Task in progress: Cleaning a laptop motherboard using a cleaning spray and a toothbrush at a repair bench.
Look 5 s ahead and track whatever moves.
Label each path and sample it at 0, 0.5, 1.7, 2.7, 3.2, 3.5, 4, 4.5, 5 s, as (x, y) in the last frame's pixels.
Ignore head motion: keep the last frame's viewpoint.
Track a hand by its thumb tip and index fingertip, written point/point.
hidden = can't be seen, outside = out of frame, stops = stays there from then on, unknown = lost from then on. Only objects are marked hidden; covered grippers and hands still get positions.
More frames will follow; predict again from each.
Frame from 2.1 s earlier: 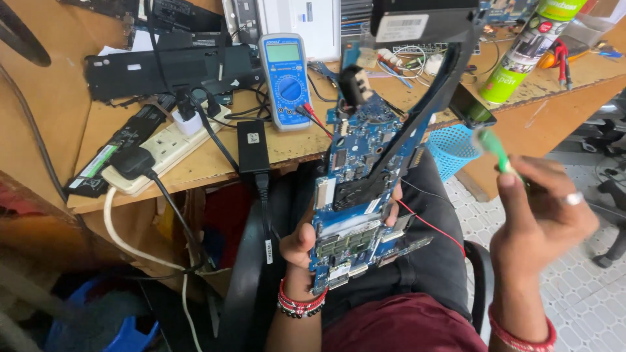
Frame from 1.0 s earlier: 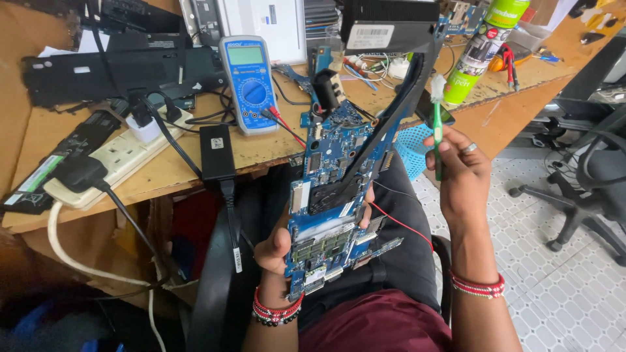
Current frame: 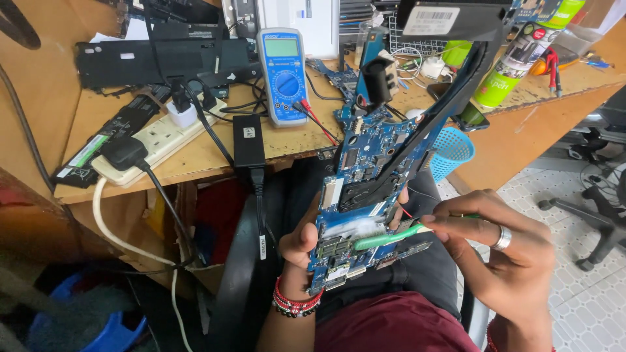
blue laptop motherboard with black heatsink: (374, 178) (380, 181) (381, 182) (364, 172) (320, 147) (322, 150) (320, 153) (314, 151) (310, 154)
green toothbrush: (411, 232) (419, 228) (408, 234) (442, 245) (471, 184) (493, 172) (489, 172) (496, 169) (505, 175)
left hand: (313, 233)/(336, 186) (316, 234)/(345, 191) (319, 232)/(340, 190) (305, 217)/(349, 182) (311, 202)/(336, 136) (337, 218)/(330, 134) (339, 220)/(334, 135) (329, 222)/(335, 136) (305, 219)/(340, 135)
right hand: (439, 224)/(428, 227) (445, 225)/(436, 223) (443, 229)/(430, 228) (465, 243)/(452, 236) (487, 204)/(472, 189) (504, 196)/(495, 181) (498, 195)/(491, 182) (500, 194)/(497, 180) (507, 201)/(505, 182)

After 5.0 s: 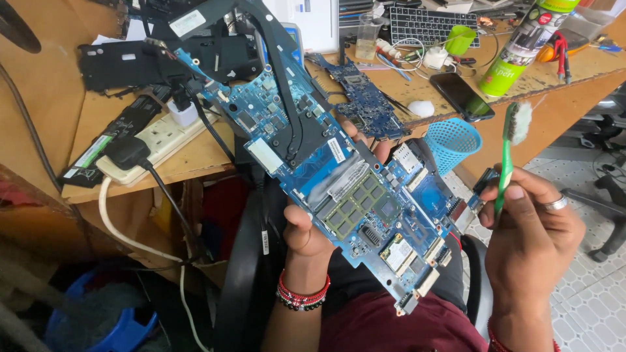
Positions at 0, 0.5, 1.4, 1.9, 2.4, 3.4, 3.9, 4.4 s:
blue laptop motherboard with black heatsink: (301, 147) (295, 150) (288, 146) (287, 140) (288, 140) (294, 142) (296, 149) (303, 153)
green toothbrush: (506, 164) (533, 181) (549, 198) (563, 210) (593, 222) outside (613, 221) (583, 208)
left hand: (296, 213)/(332, 128) (270, 217)/(328, 131) (261, 206)/(322, 123) (256, 201)/(327, 125) (247, 193)/(324, 118) (252, 198)/(329, 126) (260, 206)/(351, 140) (270, 210)/(344, 128)
right hand: (508, 191)/(506, 171) (531, 211)/(528, 193) (547, 228)/(545, 206) (562, 240)/(559, 218) (578, 257)/(576, 237) (615, 260)/outside (602, 242)/(608, 226) (579, 230)/(577, 214)

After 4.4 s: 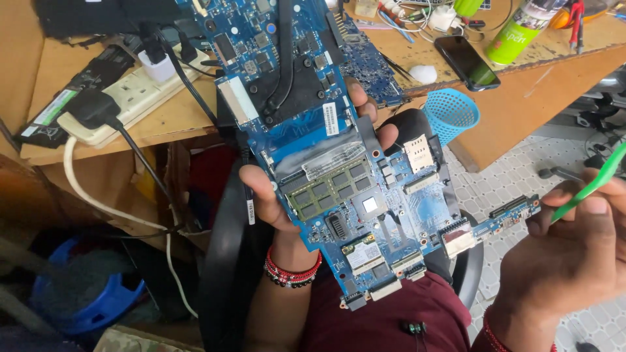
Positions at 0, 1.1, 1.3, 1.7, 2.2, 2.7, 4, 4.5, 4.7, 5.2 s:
blue laptop motherboard with black heatsink: (291, 112) (400, 133) (401, 150) (448, 172) (451, 165) (439, 146) (361, 136) (358, 120) (356, 110) (391, 156)
green toothbrush: (597, 183) (463, 190) (468, 194) (437, 208) (448, 193) (462, 176) (386, 224) (382, 213) (384, 194) (497, 180)
left hand: (250, 174)/(339, 84) (337, 183)/(403, 139) (328, 202)/(384, 198) (354, 220)/(428, 183) (349, 219)/(423, 173) (349, 214)/(420, 159) (335, 211)/(391, 142) (325, 200)/(385, 133) (326, 186)/(365, 121) (330, 221)/(360, 161)
right hand: (588, 206)/(588, 189) (477, 189)/(479, 184) (479, 191)/(489, 193) (456, 208)/(463, 211) (462, 192)/(469, 193) (469, 178)/(470, 188) (399, 235)/(406, 239) (396, 221)/(399, 226) (394, 211)/(401, 222) (495, 196)/(506, 192)

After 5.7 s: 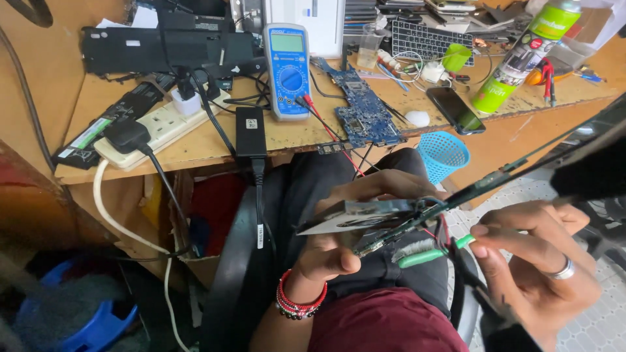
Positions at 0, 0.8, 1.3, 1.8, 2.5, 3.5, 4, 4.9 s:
blue laptop motherboard with black heatsink: (430, 212) (452, 216) (443, 201) (448, 199) (456, 205) (444, 190) (448, 194) (464, 202)
green toothbrush: (455, 245) (437, 233) (433, 226) (450, 219) (448, 227) (445, 236) (435, 251) (453, 234)
left hand: (347, 268)/(427, 202) (359, 256)/(385, 208) (356, 249)/(404, 187) (356, 252)/(420, 214) (363, 244)/(435, 205) (372, 234)/(422, 198) (368, 241)/(430, 214) (373, 248)/(435, 227)
right hand: (475, 236)/(478, 239) (469, 220)/(472, 237) (450, 218)/(480, 234) (458, 216)/(467, 215) (459, 223)/(466, 236) (455, 234)/(463, 246) (452, 247)/(466, 257) (463, 229)/(474, 234)

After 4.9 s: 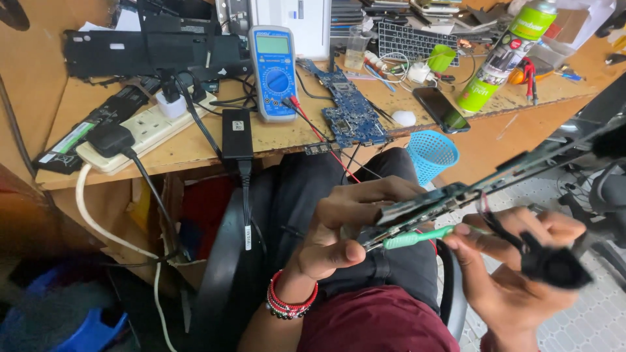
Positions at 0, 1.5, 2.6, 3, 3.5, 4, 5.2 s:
blue laptop motherboard with black heatsink: (445, 203) (435, 188) (461, 198) (456, 227) (463, 233) (468, 226) (396, 116)
green toothbrush: (438, 234) (473, 218) (436, 243) (428, 277) (430, 275) (433, 276) (529, 190)
left hand: (355, 250)/(418, 228) (378, 231)/(397, 224) (369, 244)/(434, 214) (356, 254)/(425, 240) (360, 258)/(428, 241) (359, 256)/(428, 244) (372, 103)/(372, 91)
right hand: (448, 229)/(459, 234) (471, 223)/(480, 238) (452, 239)/(460, 245) (434, 273)/(451, 283) (439, 270)/(467, 284) (440, 269)/(477, 291) (528, 202)/(539, 205)

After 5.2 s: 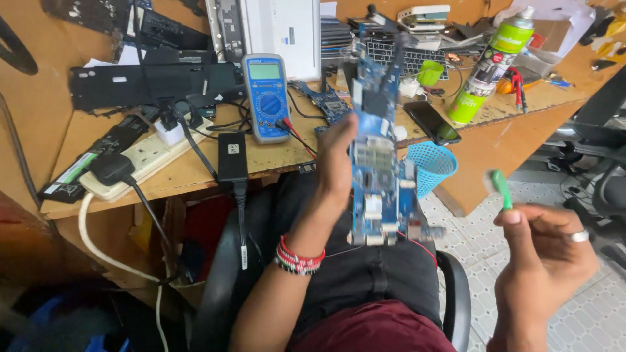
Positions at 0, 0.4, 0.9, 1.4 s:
blue laptop motherboard with black heatsink: (377, 132) (338, 126) (340, 134) (347, 135)
green toothbrush: (506, 198) (467, 142) (389, 102) (378, 107)
left hand: (351, 121)/(353, 109) (312, 100)/(307, 108) (322, 108)/(303, 105) (346, 118)/(322, 109)
right hand: (507, 210)/(519, 213) (470, 170)/(473, 159) (410, 120)/(404, 107) (410, 115)/(393, 103)

